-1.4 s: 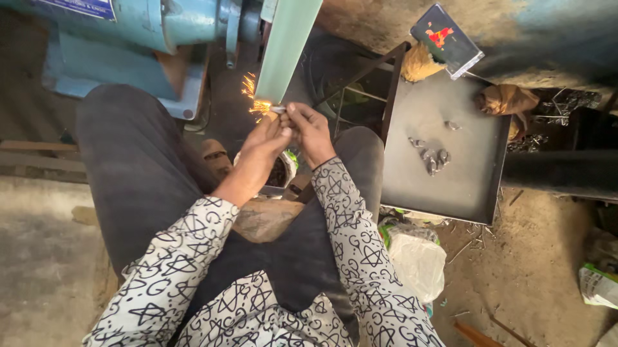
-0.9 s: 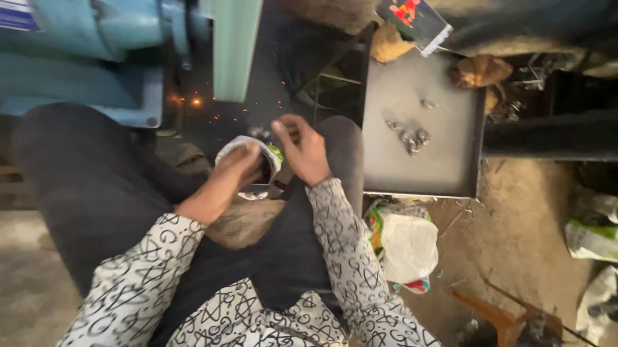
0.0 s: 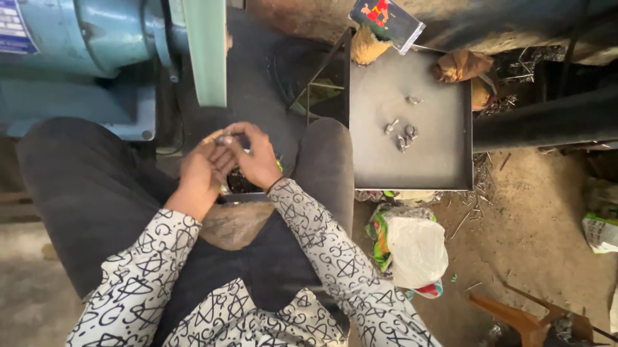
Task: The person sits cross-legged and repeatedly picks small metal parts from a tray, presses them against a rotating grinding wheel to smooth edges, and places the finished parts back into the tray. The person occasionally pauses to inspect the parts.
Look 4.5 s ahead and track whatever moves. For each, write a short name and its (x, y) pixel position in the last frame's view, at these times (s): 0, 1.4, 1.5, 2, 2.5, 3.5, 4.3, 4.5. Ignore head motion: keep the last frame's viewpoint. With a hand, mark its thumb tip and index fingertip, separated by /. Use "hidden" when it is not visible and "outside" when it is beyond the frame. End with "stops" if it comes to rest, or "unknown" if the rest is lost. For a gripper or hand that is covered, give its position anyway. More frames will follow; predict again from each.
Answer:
small metal part: (223, 141) (234, 117) (235, 116) hidden hidden hidden hidden hidden
small metal part: (413, 100) (413, 100) (413, 100) (413, 100) (401, 101) (221, 145) (233, 120) (233, 116)
left hand: (211, 135)/(225, 128) (245, 137)/(245, 111) (247, 139)/(242, 110) (249, 209)/(253, 177) (250, 210)/(250, 179) (212, 132)/(223, 129) (234, 132)/(240, 121) (242, 135)/(244, 112)
right hand: (228, 137)/(229, 126) (253, 111)/(245, 115) (251, 110)/(243, 113) (391, 114)/(428, 111) (388, 99)/(392, 90) (225, 145)/(224, 137) (249, 115)/(240, 117) (252, 111)/(244, 112)

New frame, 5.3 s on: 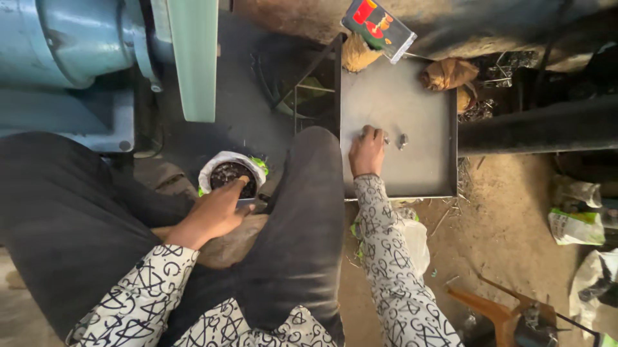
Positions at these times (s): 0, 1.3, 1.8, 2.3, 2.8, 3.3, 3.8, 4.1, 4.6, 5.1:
small metal part: (368, 132) (215, 137) (213, 125) (234, 143) hidden hidden hidden hidden hidden hidden
small metal part: (368, 145) (368, 145) (368, 145) (368, 145) (368, 135) (217, 170) (211, 163) (211, 162) (213, 142) (202, 128)
left hand: (252, 206)/(244, 176) (216, 143)/(223, 133) (228, 145)/(231, 122) (240, 178)/(236, 153) (248, 211)/(239, 177) (201, 147)/(213, 145) (200, 144)/(212, 143) (199, 145)/(210, 142) (219, 145)/(226, 133) (232, 143)/(230, 120)
right hand: (356, 135)/(365, 125) (234, 128)/(227, 128) (239, 116)/(229, 118) (264, 130)/(266, 129) (361, 139)/(367, 127) (215, 166)/(213, 152) (216, 152)/(213, 144) (217, 151)/(213, 145) (237, 127)/(226, 128) (237, 114)/(227, 116)

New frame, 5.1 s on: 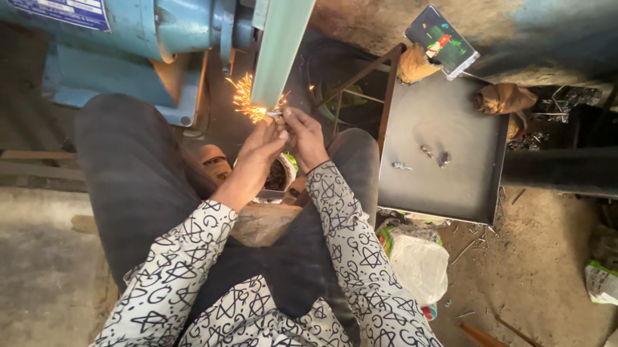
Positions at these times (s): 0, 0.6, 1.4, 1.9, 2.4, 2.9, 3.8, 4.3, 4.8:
small metal part: (401, 166) (343, 156) (251, 141) (268, 124) (274, 115) hidden hidden hidden hidden
small metal part: (426, 150) (426, 150) (426, 150) (426, 150) (426, 150) (426, 150) (257, 138) (267, 124) (274, 114)
left hand: (282, 135)/(282, 113) (277, 203)/(282, 173) (240, 126)/(254, 130) (266, 131)/(273, 123) (287, 142)/(285, 113) (292, 194)/(283, 157) (244, 130)/(255, 128) (267, 132)/(272, 123) (281, 138)/(282, 111)
right hand: (288, 109)/(278, 109) (384, 153)/(395, 137) (252, 143)/(253, 134) (280, 123)/(273, 120) (287, 112)/(277, 112) (374, 133)/(379, 131) (256, 136)/(256, 134) (279, 124)/(270, 121) (287, 112)/(277, 112)

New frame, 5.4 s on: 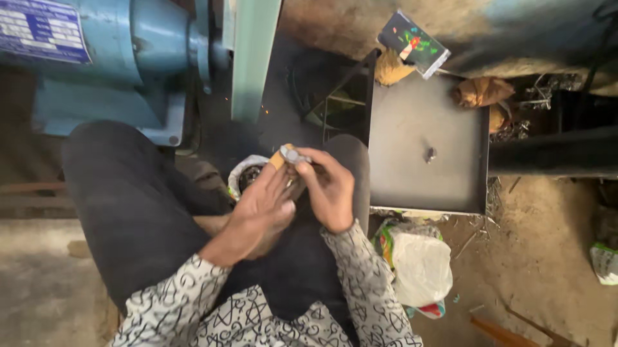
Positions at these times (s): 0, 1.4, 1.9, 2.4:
small metal part: (431, 154) (356, 122) (246, 153) (257, 133)
left hand: (293, 206)/(289, 148) (283, 193)/(283, 176) (235, 138)/(248, 133) (255, 145)/(260, 132)
right hand: (300, 165)/(297, 152) (354, 119)/(354, 105) (249, 154)/(244, 147) (270, 130)/(261, 129)

